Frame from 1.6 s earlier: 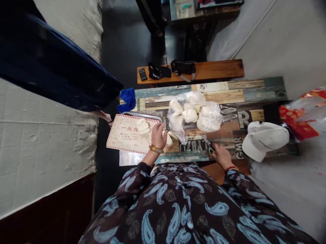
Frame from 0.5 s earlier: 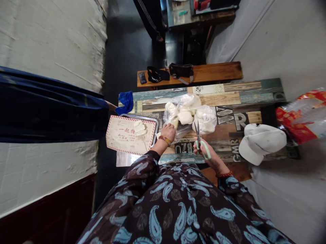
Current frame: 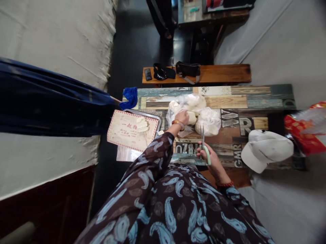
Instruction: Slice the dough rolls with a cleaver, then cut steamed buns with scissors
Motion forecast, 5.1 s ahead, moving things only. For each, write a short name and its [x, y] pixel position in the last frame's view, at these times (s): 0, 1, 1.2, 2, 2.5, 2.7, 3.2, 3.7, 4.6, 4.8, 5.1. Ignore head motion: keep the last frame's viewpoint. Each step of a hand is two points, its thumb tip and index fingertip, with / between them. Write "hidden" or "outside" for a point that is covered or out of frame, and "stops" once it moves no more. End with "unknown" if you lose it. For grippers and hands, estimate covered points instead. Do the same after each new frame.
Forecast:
scissors with mint-green handles: [204, 145] [190, 143] [181, 148] [191, 125] [184, 139] [185, 147] [175, 166] [173, 165] [171, 162] stops
white steamed bun: [191, 118] [157, 144] [150, 145] [159, 146] [156, 142] [156, 147] [155, 164] [156, 164] [157, 159] stops
left hand: [187, 116]/[188, 113] [157, 146]/[155, 140] [147, 147]/[147, 140] [153, 147]/[153, 136] [155, 145]/[151, 138] [156, 151]/[151, 142] [155, 170]/[149, 159] [156, 170]/[149, 159] [158, 163]/[152, 155] stops
right hand: [199, 151]/[199, 143] [186, 152]/[186, 141] [175, 159]/[177, 147] [185, 128]/[189, 123] [178, 147]/[181, 133] [178, 158]/[180, 144] [175, 175]/[172, 162] [171, 174]/[169, 160] [169, 170]/[167, 159] stops

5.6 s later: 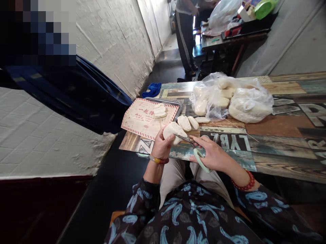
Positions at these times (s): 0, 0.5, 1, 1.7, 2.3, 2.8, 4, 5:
scissors with mint-green handles: [194, 148] [194, 148] [192, 147] [196, 149] [194, 148] [191, 145] [190, 140] [202, 136]
left hand: [174, 135]/[172, 126] [174, 135]/[169, 127] [175, 135]/[171, 127] [176, 135]/[172, 127] [171, 133]/[172, 127] [173, 134]/[171, 128] [174, 131]/[172, 127] [167, 126]/[166, 122]
right hand: [191, 158]/[188, 137] [191, 160]/[189, 137] [189, 155]/[187, 140] [192, 153]/[189, 145] [191, 157]/[188, 140] [187, 153]/[186, 139] [187, 148]/[187, 143] [198, 141]/[196, 131]

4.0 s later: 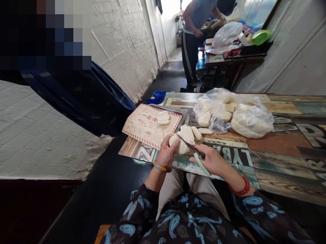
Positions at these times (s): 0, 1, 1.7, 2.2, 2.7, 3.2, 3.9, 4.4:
scissors with mint-green handles: [194, 150] [207, 147] [208, 160] [200, 162] [197, 161] [198, 160] [199, 160] [197, 157]
left hand: [179, 141]/[177, 136] [173, 135]/[171, 130] [174, 148]/[171, 138] [175, 147]/[170, 138] [177, 148]/[170, 138] [178, 146]/[173, 138] [179, 144]/[174, 137] [183, 147]/[177, 138]
right hand: [191, 158]/[191, 154] [202, 152]/[200, 142] [206, 169]/[203, 149] [198, 174]/[196, 152] [193, 173]/[191, 150] [194, 168]/[191, 156] [197, 168]/[193, 154] [193, 168]/[191, 150]

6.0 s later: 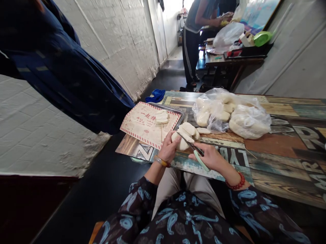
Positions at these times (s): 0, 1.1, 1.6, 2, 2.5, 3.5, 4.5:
scissors with mint-green handles: [194, 149] [205, 143] [205, 163] [202, 167] [196, 166] [197, 164] [197, 161]
white steamed bun: [179, 139] [175, 136] [173, 145] [173, 146] [174, 145] [174, 144] [174, 143]
left hand: [181, 136]/[179, 134] [173, 132]/[173, 129] [172, 148]/[168, 138] [173, 151]/[170, 140] [175, 151]/[172, 143] [178, 146]/[176, 138] [176, 146]/[173, 138]
right hand: [189, 155]/[189, 150] [198, 147]/[196, 138] [202, 174]/[199, 154] [199, 181]/[196, 157] [192, 179]/[191, 154] [193, 170]/[191, 161] [194, 172]/[192, 153]

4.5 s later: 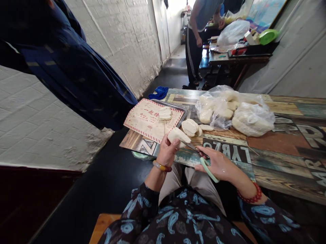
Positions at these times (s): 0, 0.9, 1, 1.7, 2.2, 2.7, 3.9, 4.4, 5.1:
scissors with mint-green handles: [200, 156] [197, 152] [196, 151] [198, 150] [195, 147] [195, 143] [205, 159] [202, 165] [205, 159]
white steamed bun: [178, 137] [182, 136] [182, 136] [182, 136] [182, 135] [181, 133] [172, 137] [175, 143] [185, 137]
left hand: [180, 139]/[176, 133] [181, 137]/[180, 133] [182, 136]/[180, 134] [182, 134]/[180, 133] [182, 134]/[180, 133] [182, 130]/[179, 131] [171, 140]/[169, 132] [176, 150]/[173, 139] [188, 142]/[184, 134]
right hand: [197, 166]/[195, 148] [193, 161]/[193, 146] [192, 160]/[192, 146] [195, 156]/[193, 148] [191, 155]/[192, 147] [191, 148]/[190, 142] [202, 167]/[199, 148] [196, 178]/[196, 154] [201, 169]/[199, 152]

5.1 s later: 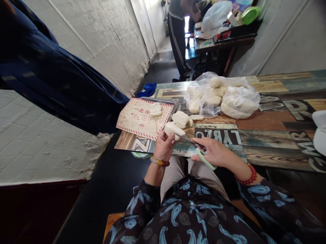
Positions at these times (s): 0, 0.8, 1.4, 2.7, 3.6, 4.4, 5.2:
scissors with mint-green handles: [197, 148] [193, 141] [193, 140] [188, 140] [186, 137] [185, 134] [198, 132]
left hand: [175, 134]/[173, 127] [173, 126]/[171, 123] [172, 127]/[165, 123] [168, 128]/[165, 126] [167, 125]/[165, 127] [169, 124]/[167, 126] [172, 135]/[168, 132]
right hand: [193, 157]/[190, 142] [190, 145]/[188, 144] [190, 149]/[187, 136] [184, 149]/[182, 134] [183, 145]/[182, 135] [180, 139]/[181, 135] [190, 145]/[191, 129]

